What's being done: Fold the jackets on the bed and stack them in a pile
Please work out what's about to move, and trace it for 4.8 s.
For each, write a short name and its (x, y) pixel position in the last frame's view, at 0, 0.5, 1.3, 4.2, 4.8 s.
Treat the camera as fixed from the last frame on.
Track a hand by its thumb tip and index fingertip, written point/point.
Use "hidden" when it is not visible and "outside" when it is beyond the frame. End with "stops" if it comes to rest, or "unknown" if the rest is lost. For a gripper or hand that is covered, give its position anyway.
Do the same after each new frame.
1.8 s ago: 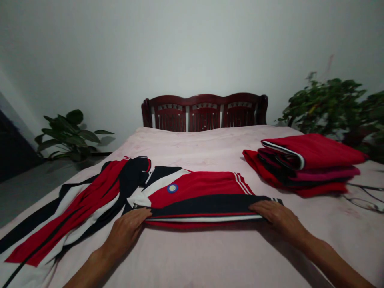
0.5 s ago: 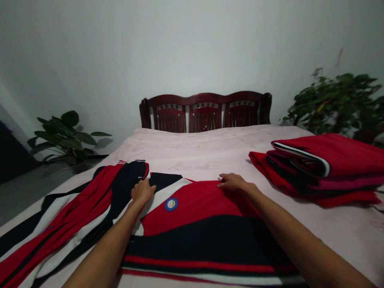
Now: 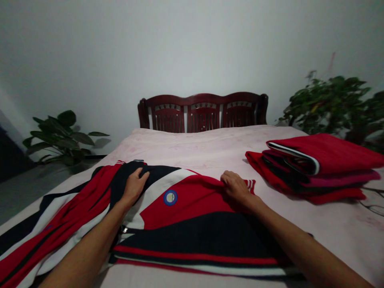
red, navy and white jacket: (201, 220) (203, 233) (214, 233) (207, 231) (209, 230)
right hand: (226, 185)/(223, 186) (238, 207)/(229, 206) (166, 187)/(166, 178) (256, 193)/(253, 184) (239, 204)/(228, 190)

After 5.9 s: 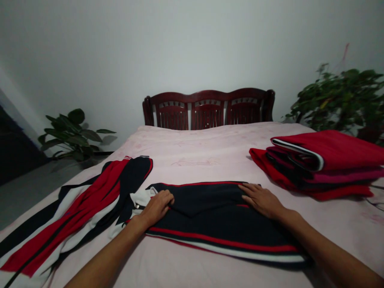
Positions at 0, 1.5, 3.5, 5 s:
red, navy and white jacket: (213, 220) (218, 217) (183, 210) (186, 209)
left hand: (165, 205)/(171, 207) (207, 218)/(214, 211) (165, 197)/(168, 194) (175, 190)/(174, 189)
right hand: (242, 194)/(238, 187) (267, 195)/(276, 210) (185, 223)/(183, 206) (197, 231)/(188, 223)

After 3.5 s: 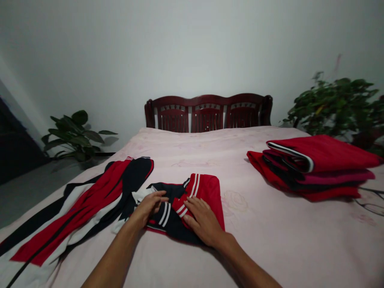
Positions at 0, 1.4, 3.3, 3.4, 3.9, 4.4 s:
red, navy and white jacket: (183, 208) (186, 207) (199, 215) (193, 221) (199, 220) (197, 218)
left hand: (166, 196)/(169, 193) (176, 189)/(175, 189) (184, 182)/(192, 184) (169, 180)/(176, 179) (190, 215)/(187, 200) (190, 198)/(188, 187)
right hand: (185, 220)/(183, 204) (196, 227)/(188, 220) (205, 196)/(205, 184) (198, 208)/(195, 193) (200, 196)/(198, 187) (209, 196)/(216, 185)

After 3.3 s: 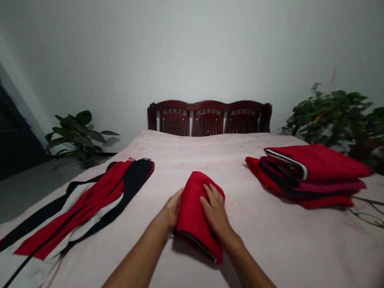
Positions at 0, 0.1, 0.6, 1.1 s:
red, navy and white jacket: (197, 216) (191, 222) (196, 221) (194, 220)
left hand: (184, 184)/(191, 186) (169, 181)/(176, 180) (188, 216)/(186, 201) (189, 199)/(187, 189)
right hand: (203, 198)/(204, 187) (196, 209)/(194, 195) (198, 198)/(197, 189) (207, 198)/(214, 188)

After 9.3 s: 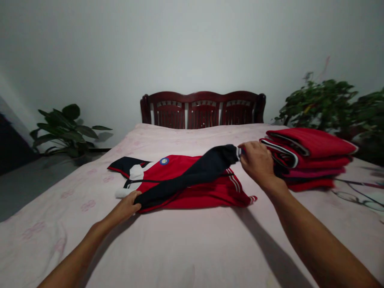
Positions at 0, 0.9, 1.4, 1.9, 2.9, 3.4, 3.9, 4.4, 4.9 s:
red, navy and white jacket: (186, 184) (188, 199) (190, 203) stops
left hand: (138, 207)/(143, 203) (118, 245)/(135, 236) (145, 254)/(154, 245) (159, 212)/(158, 199) (147, 211)/(150, 204) stops
right hand: (243, 160)/(238, 156) (263, 218)/(252, 217) (225, 232)/(227, 237) (220, 211)/(221, 199) (235, 207)/(232, 201) stops

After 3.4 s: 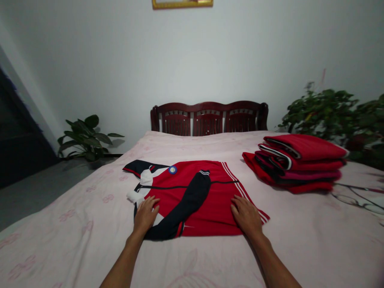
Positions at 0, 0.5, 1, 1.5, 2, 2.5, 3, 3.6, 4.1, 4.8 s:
left hand: (157, 205)/(159, 199) (157, 205)/(159, 200) (156, 205)/(159, 199) (156, 205)/(159, 199) (157, 205)/(159, 200) (157, 205)/(160, 200) (146, 205)/(151, 197) (137, 222)/(143, 221) (133, 224)/(137, 230) (172, 182)/(172, 176)
right hand: (234, 203)/(232, 199) (235, 204)/(232, 199) (234, 204)/(232, 199) (234, 204)/(232, 200) (234, 204)/(232, 199) (234, 204)/(232, 200) (235, 206)/(231, 200) (213, 228)/(208, 217) (211, 245)/(209, 247) (216, 200)/(214, 190)

